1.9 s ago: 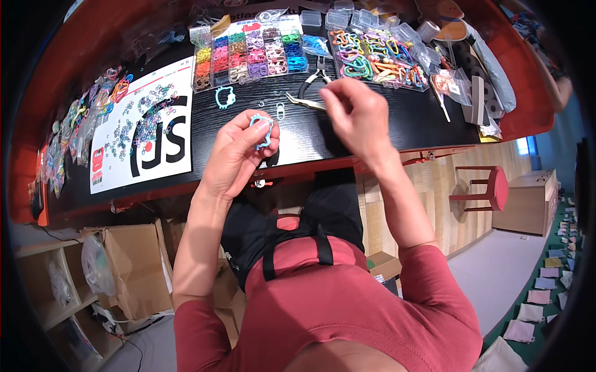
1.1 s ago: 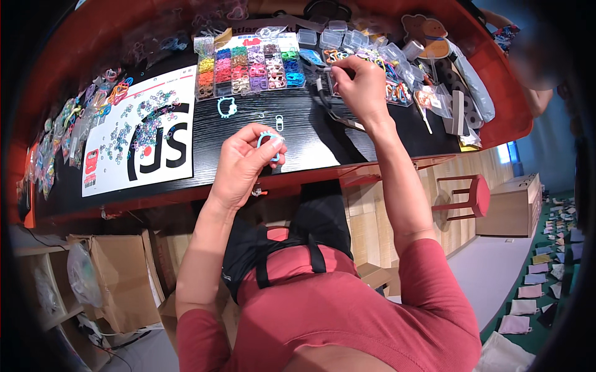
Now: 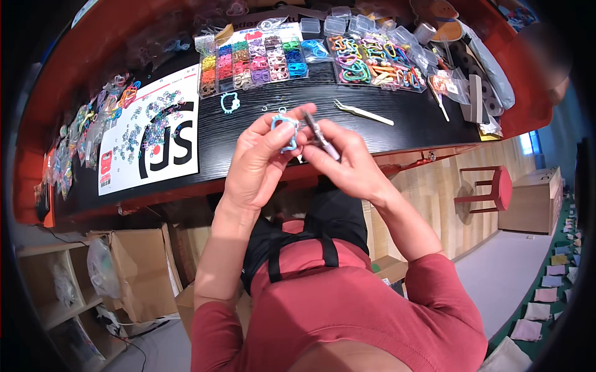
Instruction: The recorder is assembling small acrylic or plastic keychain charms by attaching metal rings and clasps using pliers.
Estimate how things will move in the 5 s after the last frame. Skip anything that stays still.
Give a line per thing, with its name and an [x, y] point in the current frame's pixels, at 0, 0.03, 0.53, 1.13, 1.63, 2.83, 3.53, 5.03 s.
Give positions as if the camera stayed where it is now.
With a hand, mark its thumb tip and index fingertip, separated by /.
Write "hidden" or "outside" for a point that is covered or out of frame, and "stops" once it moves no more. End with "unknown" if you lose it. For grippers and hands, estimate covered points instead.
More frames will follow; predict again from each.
light blue cat-shaped charm: [284, 133] [280, 132] [281, 139] [285, 148] [287, 160] [279, 152] [283, 153] [281, 138]
black-handled needle-nose pliers: [319, 136] [327, 134] [326, 132] [322, 140] [324, 153] [321, 151] [324, 155] [333, 130]
left hand: [285, 127]/[292, 122] [280, 123]/[287, 118] [278, 130]/[284, 127] [284, 138]/[292, 137] [286, 156]/[295, 154] [283, 155]/[294, 154] [290, 160]/[293, 159] [284, 131]/[294, 130]
right hand: [309, 153]/[306, 135] [312, 148]/[311, 138] [315, 142]/[328, 119] [315, 150]/[330, 134] [322, 162]/[339, 144] [318, 161]/[328, 135] [321, 163]/[338, 145] [317, 138]/[323, 128]

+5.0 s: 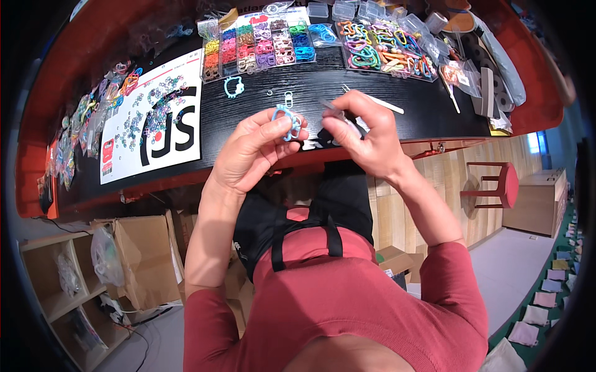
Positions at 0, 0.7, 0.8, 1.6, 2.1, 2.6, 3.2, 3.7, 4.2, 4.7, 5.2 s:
light blue cat-shaped charm: [286, 123] [280, 116] [279, 115] [282, 116] [305, 113] [291, 124] [278, 125] [276, 120] [281, 118] [278, 116] [282, 113]
black-handled needle-nose pliers: [341, 115] [323, 100] [323, 102] [318, 121] [332, 105] [324, 100] [333, 115] [323, 122] [324, 121] [322, 120] [333, 113]
left hand: [289, 116]/[299, 115] [286, 111]/[296, 105] [284, 112]/[292, 105] [292, 127]/[292, 112] [297, 118]/[286, 89] [302, 124]/[296, 110] [292, 124]/[287, 116] [291, 124]/[286, 113] [292, 124]/[294, 109] [288, 118]/[290, 108] [291, 117]/[291, 105]
right hand: [324, 123]/[330, 113] [306, 114]/[304, 119] [305, 117]/[305, 122] [319, 130]/[318, 113] [319, 115]/[322, 104] [311, 115]/[317, 115] [316, 127]/[328, 111] [309, 133]/[325, 116] [312, 134]/[326, 112] [312, 131]/[328, 111] [315, 124]/[322, 117]

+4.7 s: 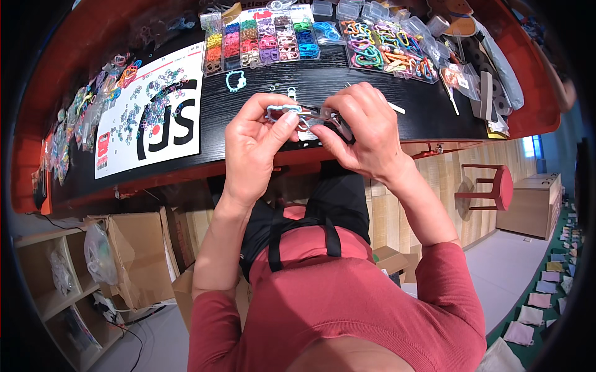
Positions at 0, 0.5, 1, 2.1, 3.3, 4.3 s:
light blue cat-shaped charm: [283, 112] [287, 109] [298, 118] [283, 110] [284, 113] [300, 129]
black-handled needle-nose pliers: [328, 117] [339, 110] [329, 104] [327, 112] [324, 116] [359, 95]
left hand: [293, 114]/[295, 104] [296, 113]/[297, 101] [302, 121]/[302, 106] [295, 112]/[292, 99] [296, 115]/[292, 100] [291, 115]/[291, 116]
right hand: [316, 129]/[333, 109] [320, 121]/[327, 114] [314, 115]/[316, 114] [319, 124]/[332, 107] [317, 126]/[327, 111] [310, 134]/[313, 117]

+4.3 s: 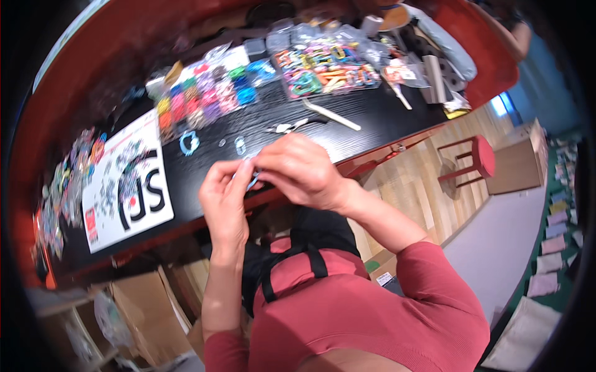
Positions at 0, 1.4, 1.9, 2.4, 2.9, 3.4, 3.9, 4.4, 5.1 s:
light blue cat-shaped charm: [252, 177] [384, 114] stops
light blue cat-shaped charm: [189, 142] [189, 142] [189, 142] [192, 141] [194, 143] [187, 143] [204, 138] [202, 129] [204, 127]
small metal jump ring: [222, 142] [222, 142] [222, 142] [222, 142] [222, 142] [214, 132] [213, 114] [215, 117] [217, 123]
left hand: [245, 163]/[246, 164] [355, 161]/[353, 160] [240, 150]/[240, 138] [194, 147]/[186, 136] [203, 146]/[188, 133] [195, 137]/[183, 129] [215, 132]/[213, 123] stops
right hand: [264, 177]/[261, 163] [407, 103]/[399, 102] [344, 129]/[345, 135] [235, 138]/[235, 132] [232, 136]/[233, 130] [220, 131]/[223, 127] [218, 110]/[214, 107] [221, 111]/[218, 106] [223, 125]/[220, 117]

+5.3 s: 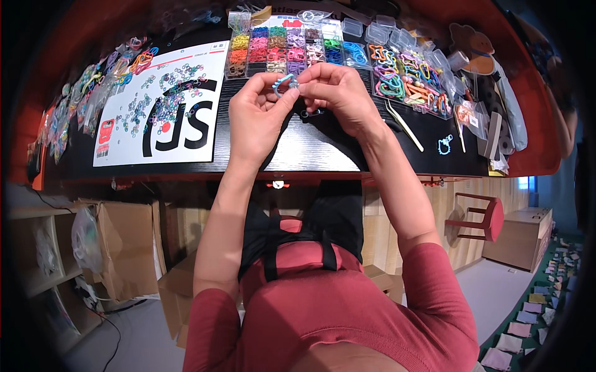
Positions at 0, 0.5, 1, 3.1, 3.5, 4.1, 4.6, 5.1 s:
light blue cat-shaped charm: [285, 85] [278, 86] [278, 87] [290, 102] [293, 104] [297, 107] [298, 112] [317, 109]
black-handled needle-nose pliers: [390, 126] [390, 126] [390, 126] [341, 120] [341, 122] [343, 125] [346, 128] [338, 116]
small metal jump ring: [296, 85] [293, 88] [294, 87] [306, 107] [307, 108] [314, 111] [315, 111] hidden
left hand: [295, 90]/[289, 78] [292, 91]/[285, 79] [291, 92]/[285, 82] [302, 109]/[297, 100] [305, 112]/[300, 102] [308, 116]/[303, 104] [308, 120]/[306, 108] [316, 123]/[305, 91]
right hand: [300, 90]/[298, 83] [298, 87]/[297, 89] [296, 87]/[294, 92] [339, 127]/[348, 113] [338, 130]/[346, 117] [342, 134]/[352, 124] [345, 136]/[354, 123] [333, 125]/[344, 117]

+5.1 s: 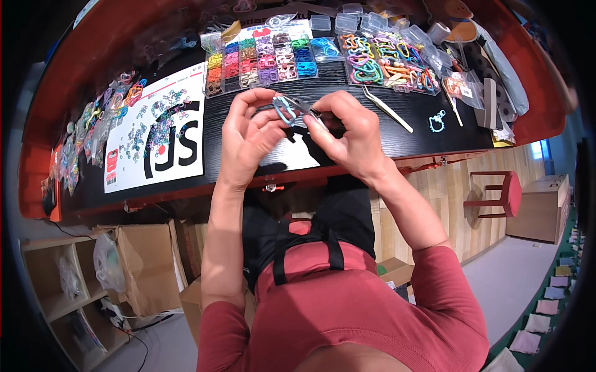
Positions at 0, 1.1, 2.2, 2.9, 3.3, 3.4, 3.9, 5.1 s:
light blue cat-shaped charm: [284, 110] [250, 121] [268, 129] [270, 134] [267, 130] [267, 132] [266, 131] [252, 125]
black-handled needle-nose pliers: [310, 113] [330, 105] [308, 109] hidden hidden hidden hidden [310, 103]
small light blue clasp: hidden [286, 114] [266, 112] [268, 121] [265, 120] [264, 122] [267, 119] hidden
left hand: [286, 124]/[274, 96] [240, 106]/[243, 103] [263, 116]/[261, 108] [265, 118]/[266, 110] [257, 113]/[267, 106] [258, 114]/[269, 107] [264, 116]/[274, 113] [262, 117]/[256, 112]
right hand: [309, 123]/[319, 113] [331, 110]/[334, 98] [274, 108]/[275, 92] [282, 118]/[280, 110] [281, 117]/[279, 110] [280, 117]/[278, 111] [283, 119]/[282, 114] [307, 119]/[312, 108]

